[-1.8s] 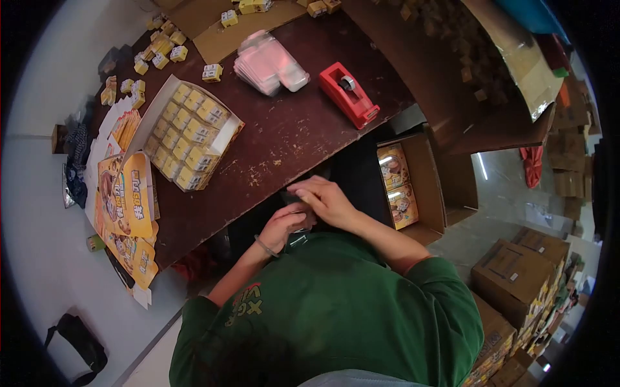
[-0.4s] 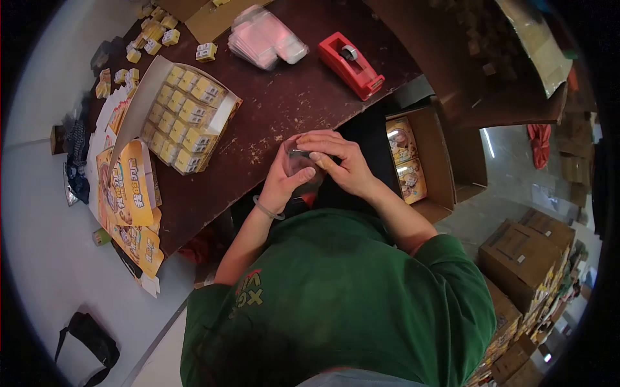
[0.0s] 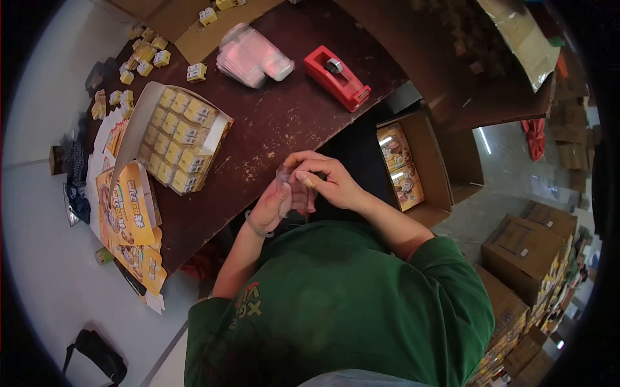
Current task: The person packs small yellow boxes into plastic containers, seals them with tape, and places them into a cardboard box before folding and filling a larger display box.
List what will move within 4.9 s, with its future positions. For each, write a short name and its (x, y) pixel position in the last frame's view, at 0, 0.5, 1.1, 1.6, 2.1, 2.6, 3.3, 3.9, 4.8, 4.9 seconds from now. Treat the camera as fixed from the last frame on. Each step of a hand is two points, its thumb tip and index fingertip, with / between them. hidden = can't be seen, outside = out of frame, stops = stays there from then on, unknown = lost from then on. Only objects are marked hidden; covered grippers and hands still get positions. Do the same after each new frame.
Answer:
clear plastic container: (295, 192) (291, 182) (263, 246) (290, 194) (301, 208) (313, 205) (297, 188) (289, 191) (288, 202) (290, 203)
left hand: (290, 184)/(303, 162) (308, 202)/(278, 144) (257, 242)/(296, 224) (299, 212)/(288, 168) (317, 225)/(294, 178) (320, 227)/(298, 176) (293, 197)/(275, 165) (301, 203)/(279, 170) (304, 209)/(293, 172) (302, 205)/(294, 173)
right hand: (301, 177)/(292, 171) (305, 180)/(293, 161) (286, 242)/(273, 230) (287, 186)/(279, 163) (309, 204)/(306, 192) (314, 206)/(309, 185) (291, 180)/(301, 169) (295, 184)/(291, 177) (295, 197)/(278, 184) (292, 195)/(279, 181)

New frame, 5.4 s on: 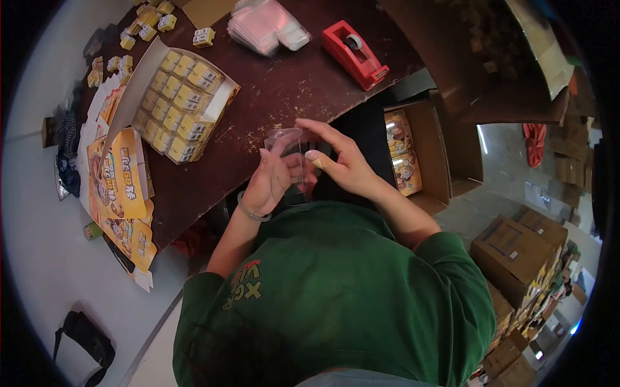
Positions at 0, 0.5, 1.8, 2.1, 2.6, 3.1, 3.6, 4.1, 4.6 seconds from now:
clear plastic container: (290, 163) (295, 156) (288, 159) (288, 159) (289, 159) (288, 151) (279, 129) (277, 129) (303, 136)
yellow-orange printed small box: hidden hidden hidden hidden hidden hidden hidden outside (298, 79)
left hand: (264, 146)/(301, 133) (280, 162)/(300, 139) (295, 167)/(286, 136) (298, 171)/(287, 136) (289, 163)/(286, 138) (269, 147)/(288, 123) (247, 120)/(261, 118) (253, 103)/(268, 109) (267, 86)/(307, 86)
right hand: (310, 154)/(303, 121) (315, 145)/(305, 135) (293, 153)/(282, 140) (296, 154)/(286, 142) (296, 154)/(289, 143) (299, 154)/(291, 123) (344, 21)/(344, 3) outside (312, 85)/(288, 58)

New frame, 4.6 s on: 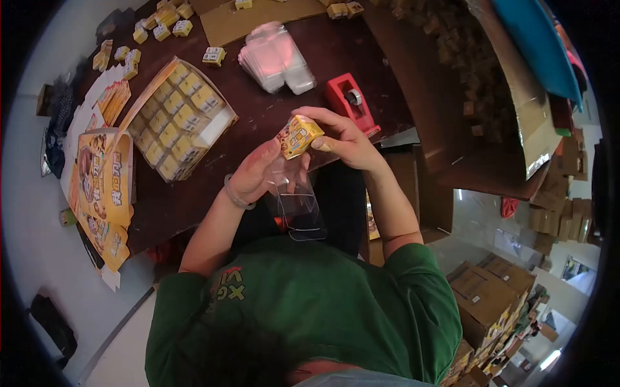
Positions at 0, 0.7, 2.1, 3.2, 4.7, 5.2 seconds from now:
clear plastic container: (294, 189) (247, 156) (220, 178) (254, 158) (253, 159) (257, 169)
yellow-orange printed small box: (299, 135) (328, 170) (234, 172) (251, 155) (250, 156) hidden
small yellow and white box: (214, 56) (214, 56) (214, 56) (214, 56) (211, 47) (255, 161)
left hand: (271, 137)/(305, 141) (207, 142)/(235, 131) (205, 174)/(204, 164) (259, 166)/(244, 141) (259, 165)/(244, 142) (264, 173)/(254, 147)
right hand: (311, 145)/(294, 112) (339, 185)/(320, 133) (252, 181)/(248, 169) (217, 43)/(224, 34) (209, 58)/(208, 37) (263, 171)/(249, 144)

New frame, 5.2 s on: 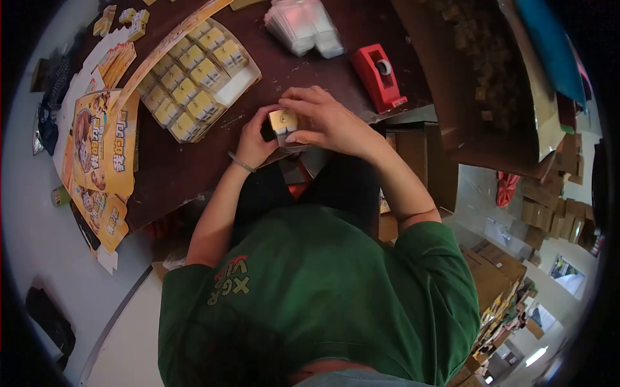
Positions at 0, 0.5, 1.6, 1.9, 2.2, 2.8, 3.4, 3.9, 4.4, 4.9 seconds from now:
clear plastic container: (286, 129) (283, 123) (286, 134) (285, 136) (303, 121) (374, 111) (382, 111) (377, 110) (373, 123) (382, 110)
yellow-orange printed small box: hidden hidden hidden hidden hidden hidden hidden hidden (377, 123) (377, 108)
small yellow and white box: (283, 121) (281, 120) (283, 134) (284, 134) (301, 116) (369, 108) (376, 109) (372, 108) (358, 121) hidden
left hand: (288, 136)/(279, 108) (282, 116)/(287, 100) (294, 153)/(289, 111) (295, 150)/(290, 113) (296, 133)/(286, 107) (371, 115)/(379, 96) (378, 117)/(384, 98) (368, 103)/(377, 89) (342, 101)/(352, 99) (382, 109)/(389, 93)
right hand: (297, 129)/(285, 99) (307, 114)/(309, 96) (280, 122)/(284, 116) (284, 119)/(290, 106) (297, 133)/(310, 97) (403, 97)/(402, 94) (397, 111)/(392, 113) (379, 118)/(375, 120) (365, 128)/(383, 105) (398, 94)/(396, 95)

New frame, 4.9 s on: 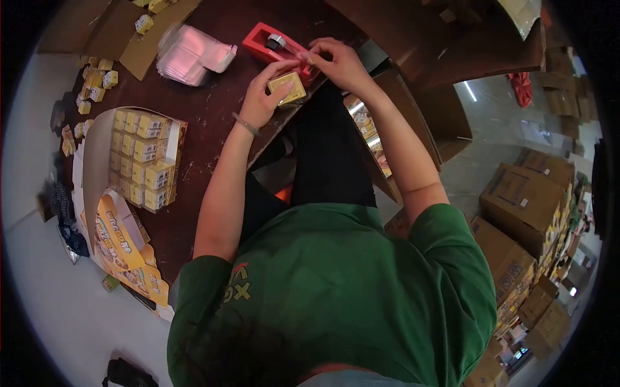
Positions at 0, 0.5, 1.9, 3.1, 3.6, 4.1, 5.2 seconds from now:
clear plastic container: (287, 90) (286, 88) (150, 152) (160, 127) stops
clear plastic container: hidden hidden hidden hidden (180, 39) (184, 138) (252, 219)
left hand: (290, 87)/(293, 65) (290, 83)/(296, 69) (178, 157)/(149, 147) (187, 141)/(150, 129) (238, 149)/(209, 120) (204, 175)/(206, 125) (246, 202)/(259, 189)
right hand: (304, 58)/(308, 58) (325, 75)/(322, 79) (164, 149)/(135, 150) (192, 122)/(171, 112) (188, 43)/(199, 29) (203, 137)/(191, 117) (241, 211)/(233, 206)

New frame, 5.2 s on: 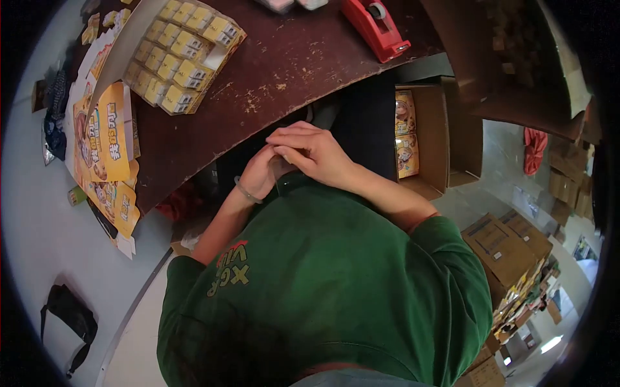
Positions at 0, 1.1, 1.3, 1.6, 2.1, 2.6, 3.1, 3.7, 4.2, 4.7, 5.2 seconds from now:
clear plastic container: (284, 163) (288, 95) (290, 89) (278, 103) (289, 94) (288, 108) (307, 105) (311, 145) (317, 162) (275, 103) (277, 116)
yellow-orange printed small box: hidden hidden hidden hidden hidden outside outside (296, 96) (310, 113) (306, 77) (303, 119)
left hand: (282, 144)/(298, 136) (270, 94)/(268, 64) (253, 72)/(273, 71) (246, 76)/(260, 82) (259, 68)/(275, 74) (262, 80)/(279, 86) (278, 61)/(296, 64) (266, 93)/(307, 94) (276, 104)/(312, 112) (236, 91)/(249, 69) (241, 98)/(255, 79)
right hand: (282, 148)/(273, 140) (289, 122)/(292, 64) (326, 53)/(325, 14) outside outside outside outside (316, 115)/(297, 52) (332, 133)/(295, 88) (310, 107)/(329, 50) (310, 146)/(316, 92)

